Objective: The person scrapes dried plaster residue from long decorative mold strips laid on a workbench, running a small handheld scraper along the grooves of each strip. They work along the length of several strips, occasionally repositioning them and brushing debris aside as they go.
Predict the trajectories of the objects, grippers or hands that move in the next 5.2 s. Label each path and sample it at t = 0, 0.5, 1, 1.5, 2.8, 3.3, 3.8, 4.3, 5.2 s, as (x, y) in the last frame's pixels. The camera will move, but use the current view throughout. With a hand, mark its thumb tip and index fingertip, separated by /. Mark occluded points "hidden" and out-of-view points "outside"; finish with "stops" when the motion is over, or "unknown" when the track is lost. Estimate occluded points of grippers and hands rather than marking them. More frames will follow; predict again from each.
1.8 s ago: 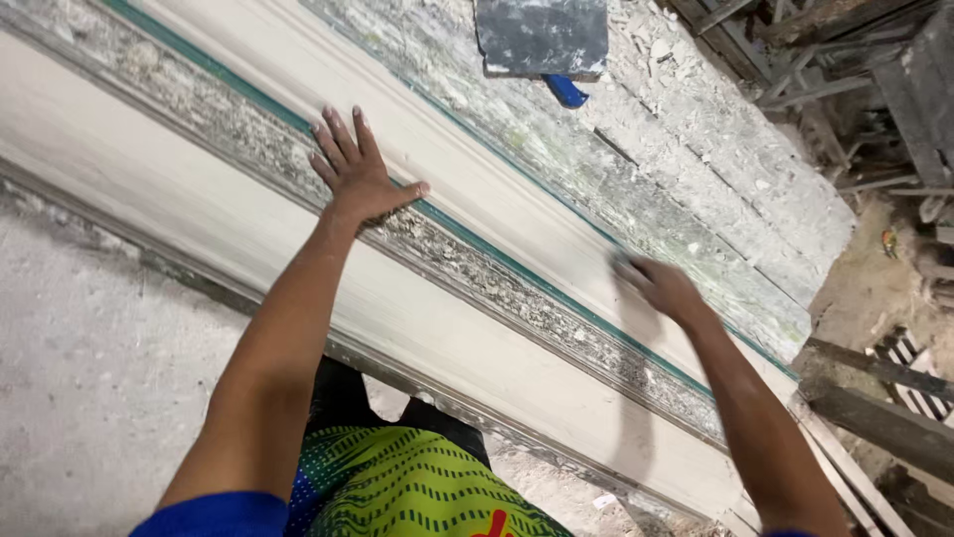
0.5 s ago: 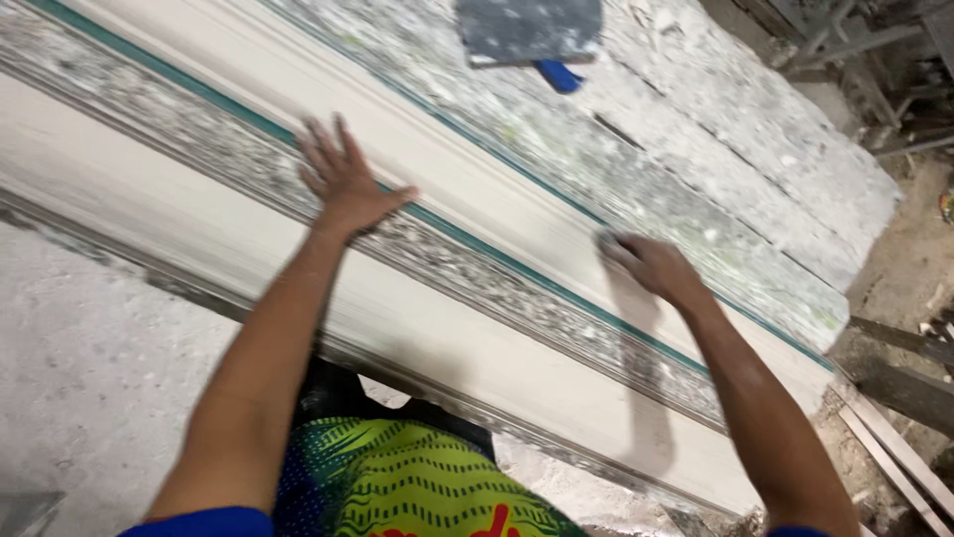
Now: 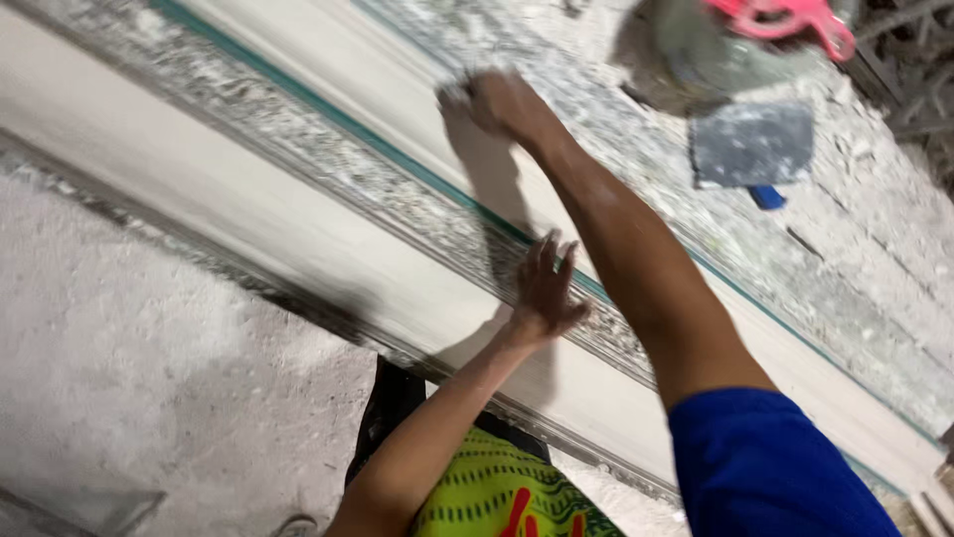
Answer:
small metal scraper: (458, 90) (672, 256) (598, 206) outside outside outside outside outside outside
left hand: (594, 292)/(564, 229) (415, 122)/(316, 40) (418, 132)/(322, 55) (425, 145)/(360, 66) outside outside outside outside outside
right hand: (449, 95)/(465, 100) (676, 264)/(674, 248) (605, 214)/(605, 202) outside outside outside outside outside outside

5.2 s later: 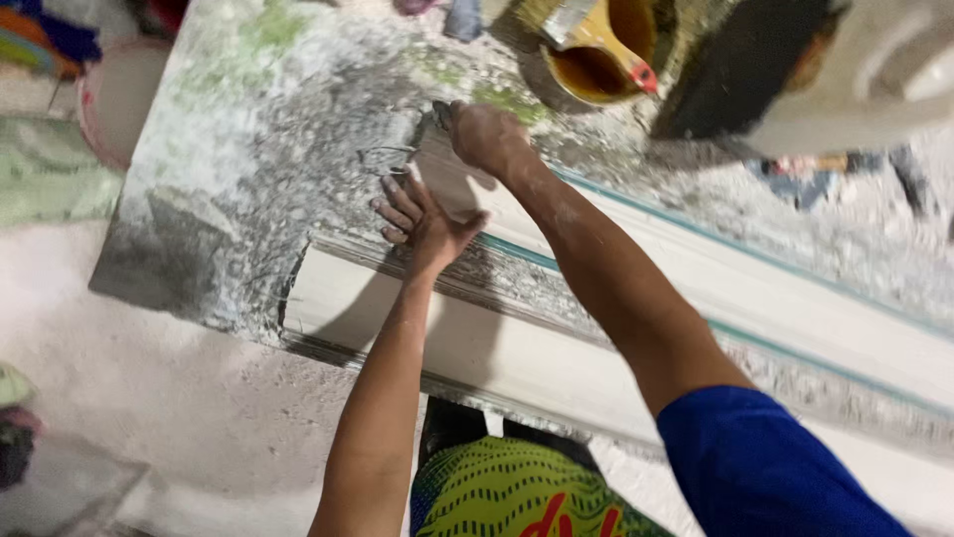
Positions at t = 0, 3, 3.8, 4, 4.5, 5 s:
small metal scraper: (443, 115) (677, 277) (893, 350) (939, 368) (761, 293) (951, 373)
left hand: (494, 214)/(399, 166) (472, 224)/(411, 170) (616, 297)/(570, 223) (619, 305)/(581, 227) (622, 304)/(591, 224) (726, 326)/(690, 253)
right hand: (453, 110)/(462, 123) (715, 271)/(691, 266) outside outside (804, 291)/(769, 287) outside

